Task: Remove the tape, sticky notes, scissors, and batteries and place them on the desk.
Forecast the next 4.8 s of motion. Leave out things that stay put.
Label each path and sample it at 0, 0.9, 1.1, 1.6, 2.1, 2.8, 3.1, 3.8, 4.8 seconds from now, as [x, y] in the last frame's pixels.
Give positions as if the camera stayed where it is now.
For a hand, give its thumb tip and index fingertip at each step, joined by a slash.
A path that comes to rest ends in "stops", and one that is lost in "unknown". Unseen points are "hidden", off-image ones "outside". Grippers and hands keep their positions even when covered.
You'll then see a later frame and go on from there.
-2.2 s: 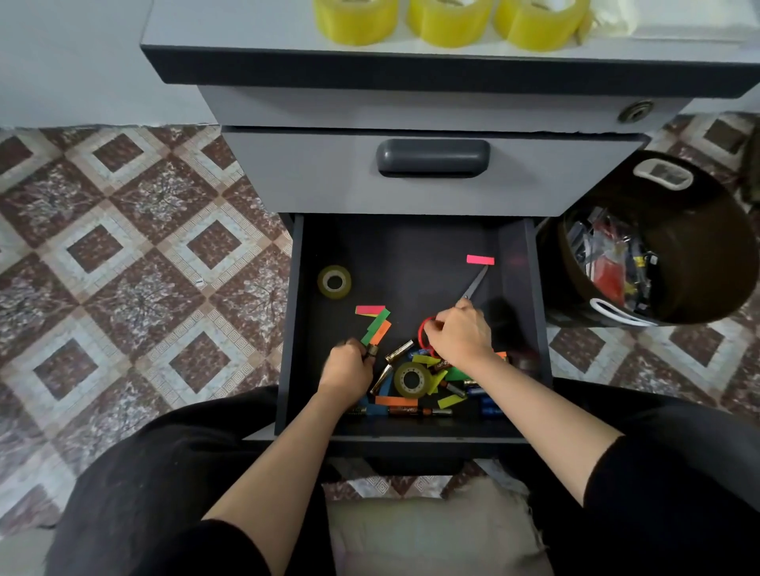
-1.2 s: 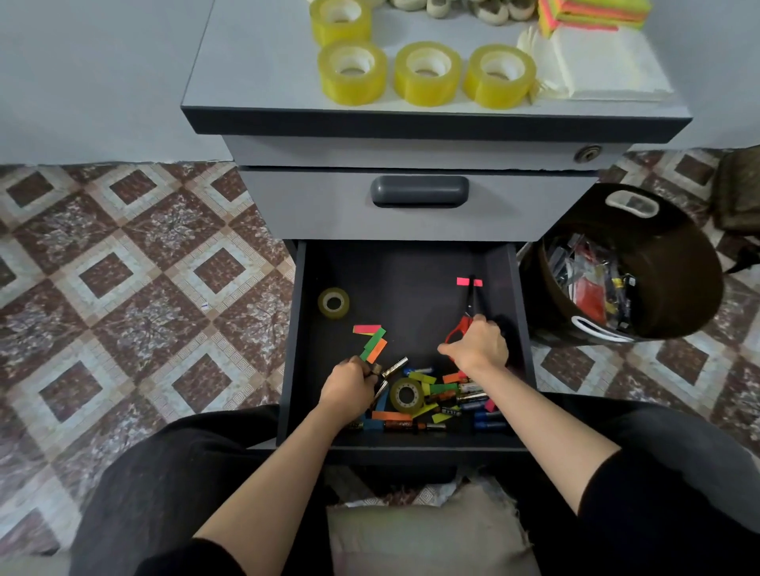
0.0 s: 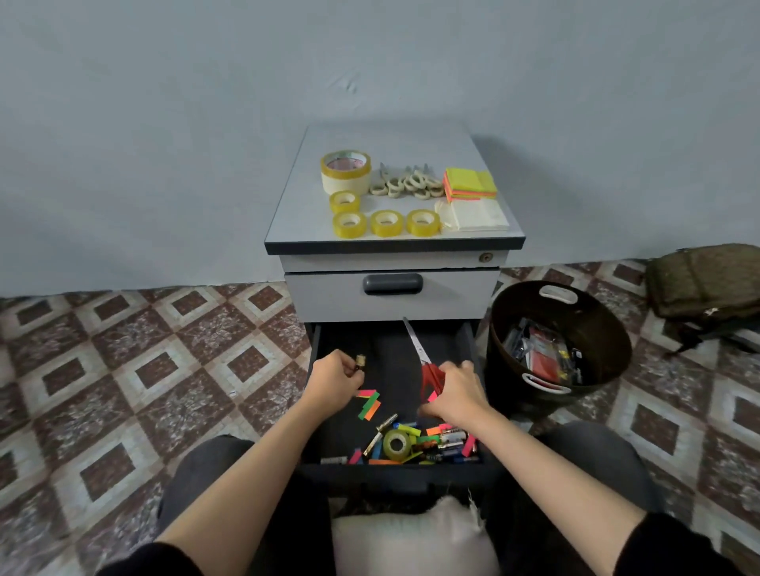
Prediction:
red-handled scissors: [426, 363] [456, 198] [457, 193] [476, 203] [451, 183] [394, 162] [389, 171] stops
black battery with copper tip: [360, 363] [367, 214] [363, 198] [368, 212] [372, 208] stops
left hand: [360, 372]/[354, 369] [369, 212]/[366, 194] [363, 196]/[366, 180] [368, 204]/[366, 201] [337, 175]/[333, 177] [329, 194]/[320, 194] [331, 195]/[322, 195] [333, 194]/[323, 195] [322, 256]/[312, 238]
right hand: [413, 409]/[439, 367] [435, 222]/[454, 209] [438, 211]/[458, 198] [458, 214]/[475, 207] [429, 195]/[450, 200] [373, 173]/[406, 166] [365, 176]/[403, 172] [380, 199]/[378, 206] [389, 242]/[385, 248]

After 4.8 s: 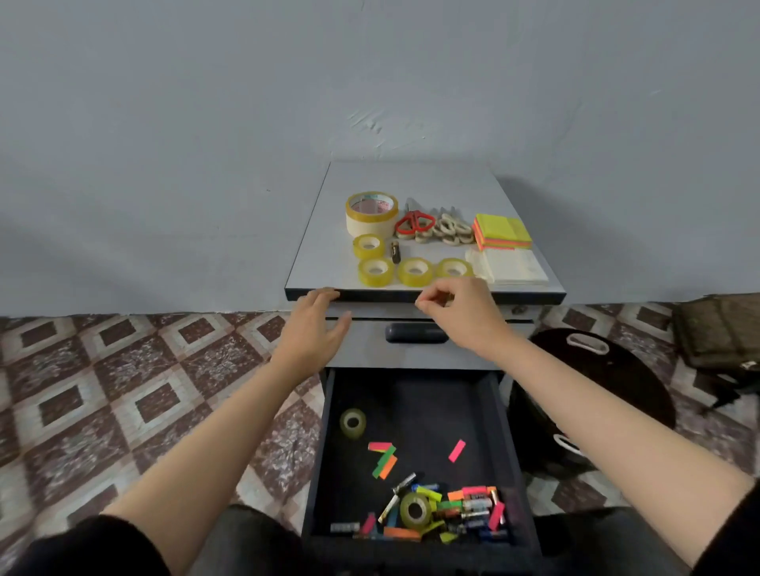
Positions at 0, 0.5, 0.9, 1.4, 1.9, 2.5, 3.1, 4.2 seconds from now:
small yellowish tape roll: [353, 423] [353, 423] [353, 423] [353, 422] [376, 447] stops
slim gold battery: [388, 508] [388, 508] [388, 508] [388, 508] [388, 508] [393, 497] [403, 461] [410, 434]
white battery: [476, 504] [476, 504] [476, 504] [476, 504] [476, 504] [476, 504] [474, 504] [443, 460]
left hand: [347, 310]/[336, 289] [348, 460]/[347, 444] [372, 470]/[372, 458] [372, 455]/[356, 424] [378, 455]/[377, 458] [389, 504]/[381, 499] [401, 463]/[400, 457] [413, 438]/[410, 437]
right hand: [422, 301]/[418, 307] [437, 449]/[432, 454] [427, 456]/[424, 461] [415, 491]/[405, 479] [419, 482]/[413, 473] [431, 462]/[429, 455] [469, 479]/[463, 484] [434, 465]/[428, 452]

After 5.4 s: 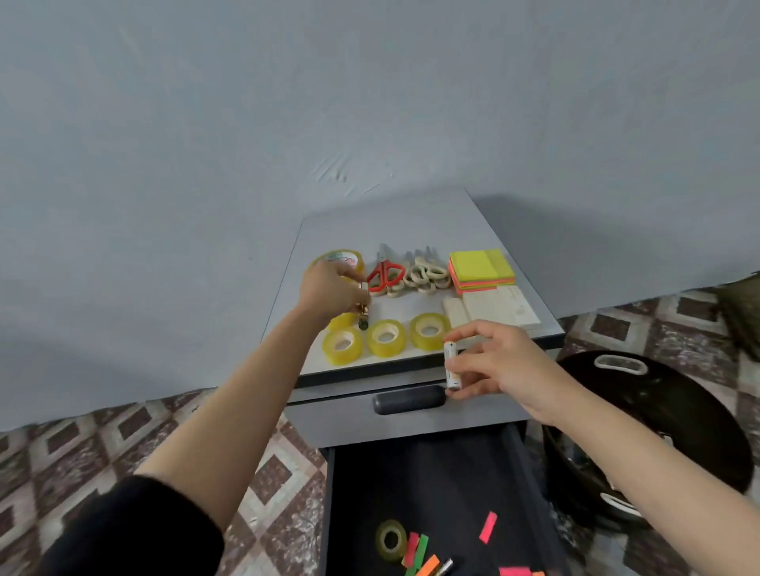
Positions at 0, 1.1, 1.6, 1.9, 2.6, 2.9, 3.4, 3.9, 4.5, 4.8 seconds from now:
white battery: [451, 365] [403, 301] [379, 309] stops
left hand: [365, 303]/[365, 286] [316, 295]/[309, 289] [302, 306]/[297, 297] [304, 306]/[299, 298] [313, 322]/[303, 314] [342, 413]/[334, 381] outside/[377, 567] outside outside outside
right hand: [443, 367]/[437, 346] [405, 304]/[401, 291] [374, 305]/[379, 303] [372, 307]/[381, 305] [375, 308]/[376, 315] [383, 411]/[389, 423] [446, 570]/outside outside outside outside

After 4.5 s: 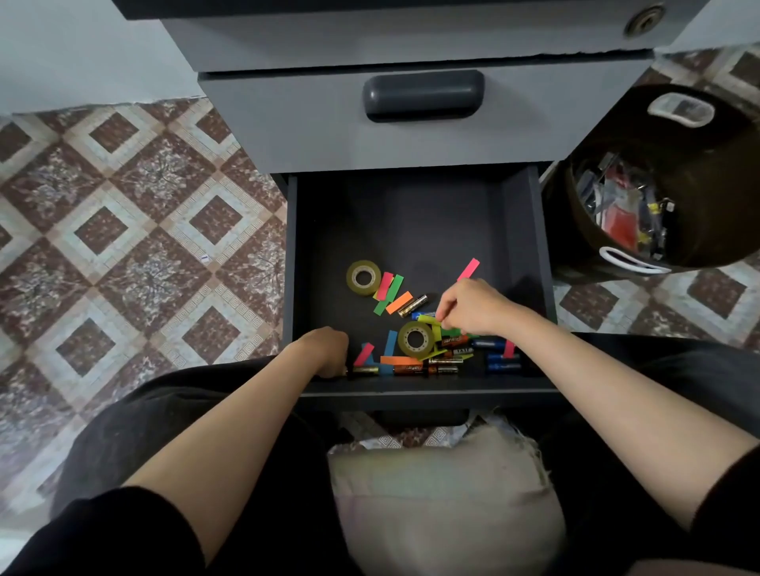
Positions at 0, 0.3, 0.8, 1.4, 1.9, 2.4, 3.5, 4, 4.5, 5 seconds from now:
white battery: [342, 371] [355, 336] [362, 322] [368, 317] [419, 192] outside outside stops
orange and black battery: [456, 341] [456, 341] [450, 336] [439, 296] [558, 168] outside outside outside outside outside
left hand: [343, 365]/[337, 361] [355, 338]/[351, 331] [364, 323]/[365, 314] [378, 312]/[374, 301] [428, 176]/[418, 141] outside outside outside outside outside
right hand: [443, 318]/[435, 319] [445, 320]/[434, 323] [451, 347]/[448, 341] [437, 309]/[436, 302] [534, 178]/[541, 121] outside outside outside outside outside

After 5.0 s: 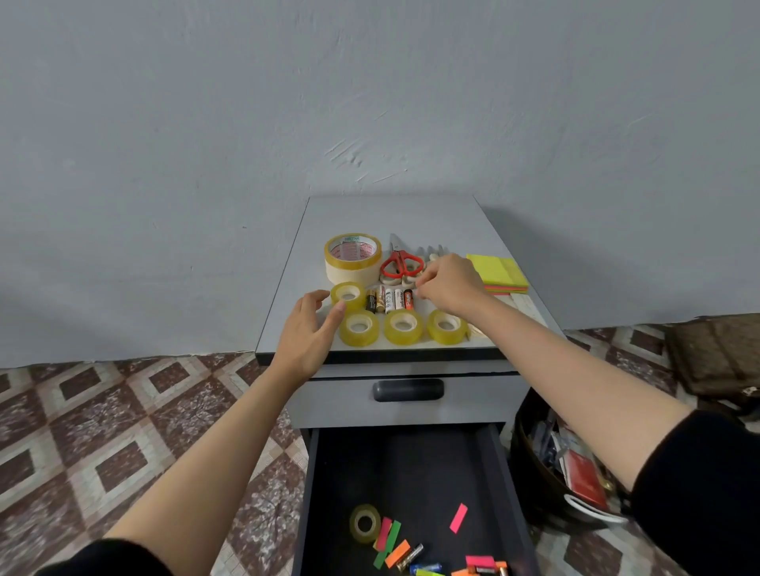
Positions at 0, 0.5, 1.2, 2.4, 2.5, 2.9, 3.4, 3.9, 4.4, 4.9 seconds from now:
black and gold battery: outside outside outside outside outside outside outside [389, 575] [403, 508] [443, 415]
shiny gold battery: hidden hidden outside outside outside outside outside outside [438, 514] [498, 410]
left hand: [341, 299]/[325, 289] [334, 426]/[333, 412] [364, 554]/[362, 555] outside outside outside outside outside/[388, 575] [407, 509]/[403, 510] [445, 410]/[437, 392]
right hand: [424, 290]/[418, 290] [437, 434]/[437, 444] [429, 555]/[424, 559] outside outside outside outside outside [433, 518]/[432, 515] [494, 414]/[485, 393]

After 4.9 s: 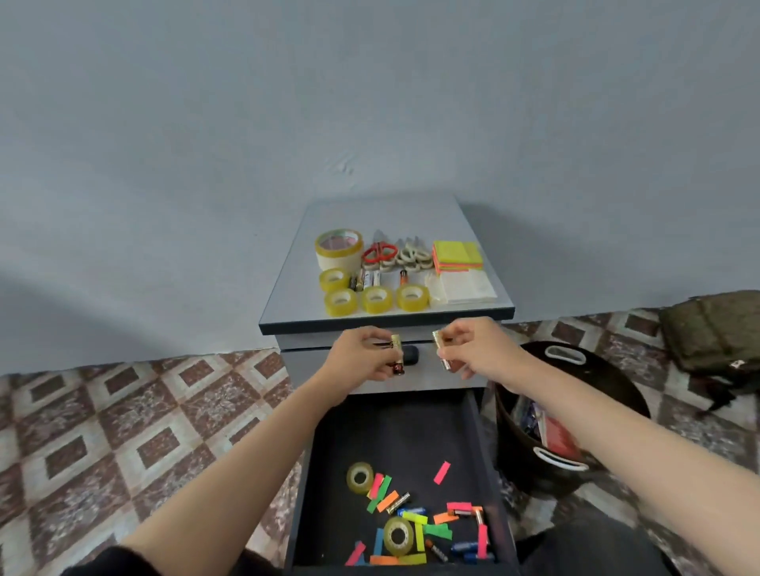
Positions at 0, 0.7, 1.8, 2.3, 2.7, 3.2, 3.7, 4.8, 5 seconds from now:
black and gold battery: [398, 354] [381, 272] [382, 276] [382, 276] [382, 276] [382, 276] [382, 276] hidden hidden
shiny gold battery: [442, 349] [490, 310] [414, 268] [390, 274] [392, 277] [394, 275] [394, 275] hidden hidden
left hand: [400, 351]/[396, 339] [384, 267]/[381, 260] [327, 277]/[315, 265] [322, 283]/[317, 269] [323, 283]/[318, 269] [320, 301]/[309, 284] [332, 424]/[322, 395] [373, 501]/[373, 492] [372, 519]/[374, 512]
right hand: [436, 351]/[432, 337] [485, 309]/[482, 297] [406, 264]/[407, 256] [385, 270]/[390, 269] [400, 267]/[396, 268] [406, 274]/[397, 280] [405, 388]/[400, 395] [436, 473]/[427, 482] [435, 475]/[425, 481]

